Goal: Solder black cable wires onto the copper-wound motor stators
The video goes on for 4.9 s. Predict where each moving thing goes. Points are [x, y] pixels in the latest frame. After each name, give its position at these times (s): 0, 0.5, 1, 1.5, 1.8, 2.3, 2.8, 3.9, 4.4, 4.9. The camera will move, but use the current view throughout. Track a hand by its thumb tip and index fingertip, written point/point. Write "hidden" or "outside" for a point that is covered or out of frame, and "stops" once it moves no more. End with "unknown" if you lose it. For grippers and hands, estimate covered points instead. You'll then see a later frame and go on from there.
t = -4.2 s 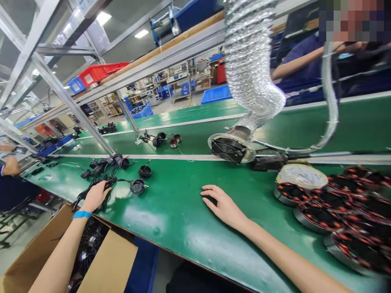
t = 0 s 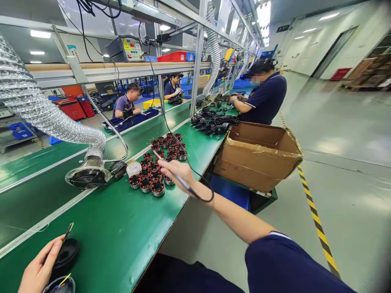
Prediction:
soldering iron: [176, 177] [167, 192] [135, 216] [99, 220] [101, 215] [103, 212] [100, 214] [95, 214] stops
copper-wound motor stator: [158, 189] [157, 188] [128, 203] [95, 220] [96, 217] [97, 216] [93, 218] [85, 221] stops
black round cap with cable: [64, 255] [68, 260] [68, 269] stops
thin silver solder wire: [42, 228] [42, 228] [42, 228] hidden hidden hidden hidden [35, 222] [32, 225] [29, 217]
left hand: [61, 242]/[66, 237] [69, 245]/[76, 241] [70, 253]/[79, 245] [59, 236]/[59, 238] [53, 228]/[49, 222] [41, 240]/[41, 241] [63, 225]/[63, 232] [70, 226]/[73, 233] [74, 231]/[73, 241] [69, 223]/[73, 235]
right hand: [162, 168]/[158, 162] [161, 192]/[154, 183] [131, 216]/[119, 211] [92, 228]/[82, 216] [97, 224]/[83, 212] [93, 228]/[86, 209] [91, 229]/[83, 211] [83, 232]/[77, 212] stops

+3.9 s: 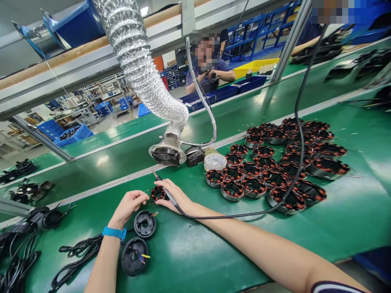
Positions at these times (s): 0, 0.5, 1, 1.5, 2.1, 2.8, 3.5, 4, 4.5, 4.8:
soldering iron: [167, 193] [168, 194] [168, 195] [170, 192] [160, 188] [166, 190] [160, 194] [166, 191] [173, 181] [172, 184]
black round cap with cable: [145, 224] [145, 224] [145, 224] [145, 217] [147, 214] [146, 213] [147, 214] [146, 211] stops
thin silver solder wire: [129, 179] [128, 181] [127, 174] [136, 165] [129, 167] [129, 171] [132, 172] [129, 170] stops
left hand: [149, 194]/[149, 199] [151, 200]/[149, 207] [149, 192]/[150, 202] [153, 204]/[152, 208] [150, 197]/[147, 198] [148, 194]/[150, 196] [151, 196]/[150, 203] [149, 191]/[149, 194] stops
right hand: [156, 203]/[154, 184] [157, 203]/[154, 185] [157, 202]/[154, 185] [159, 199]/[156, 182] [151, 192]/[146, 179] [152, 193]/[151, 180] [153, 194]/[145, 187] [155, 189]/[150, 181] [162, 179]/[159, 182] [159, 183]/[156, 186]

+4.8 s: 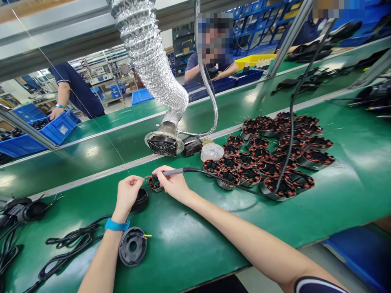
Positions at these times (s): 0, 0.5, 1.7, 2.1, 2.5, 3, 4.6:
soldering iron: [170, 173] [172, 170] [174, 176] [174, 176] [160, 178] [157, 182] [174, 174]
right hand: [157, 171]/[153, 175] [160, 169]/[155, 173] [161, 172]/[155, 178] [161, 172]/[155, 178] [151, 176]/[144, 172] [150, 179]/[140, 174] [161, 172]/[156, 177]

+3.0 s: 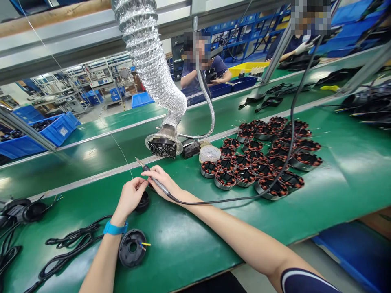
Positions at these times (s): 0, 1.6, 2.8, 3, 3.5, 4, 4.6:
soldering iron: [157, 182] [174, 174] [152, 184] [154, 183] [155, 182] [154, 184] [163, 181]
right hand: [150, 179]/[141, 175] [161, 172]/[157, 177] [151, 190]/[142, 179] [153, 190]/[144, 179] [151, 189]/[143, 174] [152, 189]/[144, 177] [155, 183]/[151, 173]

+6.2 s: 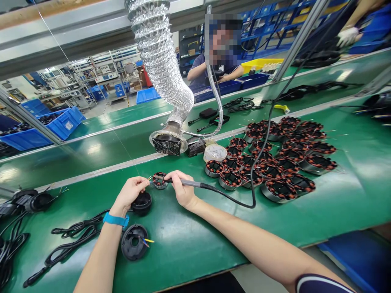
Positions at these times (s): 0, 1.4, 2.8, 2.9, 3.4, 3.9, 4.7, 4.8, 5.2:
soldering iron: [184, 182] [184, 186] [185, 183] [185, 182] [184, 183] [217, 198] [190, 211] [183, 207] [172, 195]
copper-wound motor stator: [160, 181] [160, 181] [160, 181] [160, 181] [160, 181] [145, 172] [140, 168] stops
copper-wound motor stator: [230, 180] [230, 180] [230, 180] [230, 180] [230, 180] [230, 180] [176, 200] [169, 199] [163, 194]
black round cap with cable: [141, 203] [141, 202] [137, 203] [136, 201] [135, 197] [128, 182] stops
thin silver solder wire: [129, 157] [130, 157] hidden hidden hidden [125, 153] [105, 183] [107, 173] [124, 150]
left hand: [153, 181]/[149, 185] [152, 180]/[150, 186] [151, 181]/[147, 187] [149, 181]/[145, 186] [150, 179]/[147, 181] [136, 165]/[134, 168] [143, 238]/[142, 239] [144, 225]/[142, 228] [156, 183]/[158, 177]
right hand: [173, 174]/[165, 181] [172, 176]/[163, 183] [175, 173]/[166, 178] [175, 173]/[166, 179] [174, 175]/[165, 180] [209, 192]/[202, 184] [187, 210]/[175, 207] [177, 209]/[169, 203] [162, 204]/[159, 188]

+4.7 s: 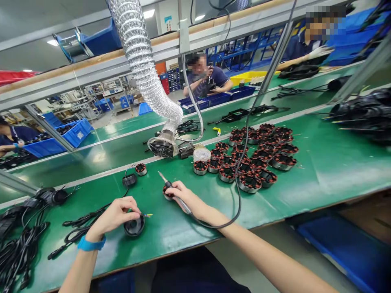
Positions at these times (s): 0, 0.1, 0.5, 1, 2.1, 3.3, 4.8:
soldering iron: [177, 198] [172, 195] [165, 188] [161, 184] [164, 184] [164, 184] [161, 180]
copper-wound motor stator: [169, 192] [163, 192] [159, 189] [156, 185] [159, 184] [158, 185] [156, 187]
black round cap with cable: [134, 224] [135, 222] [136, 223] [136, 223] [136, 223] [136, 223] [141, 205]
thin silver solder wire: [114, 175] [116, 168] [128, 153] hidden hidden [124, 159] [134, 158]
left hand: [141, 214]/[140, 217] [142, 206]/[141, 210] [153, 178]/[154, 174] [150, 181]/[149, 184] [152, 180]/[150, 185] [135, 182]/[137, 189] [150, 185]/[153, 186]
right hand: [175, 197]/[166, 194] [168, 197]/[161, 191] [157, 195]/[155, 182] [154, 194]/[151, 178] [157, 191]/[154, 177] [157, 192]/[154, 178] [152, 182]/[150, 175]

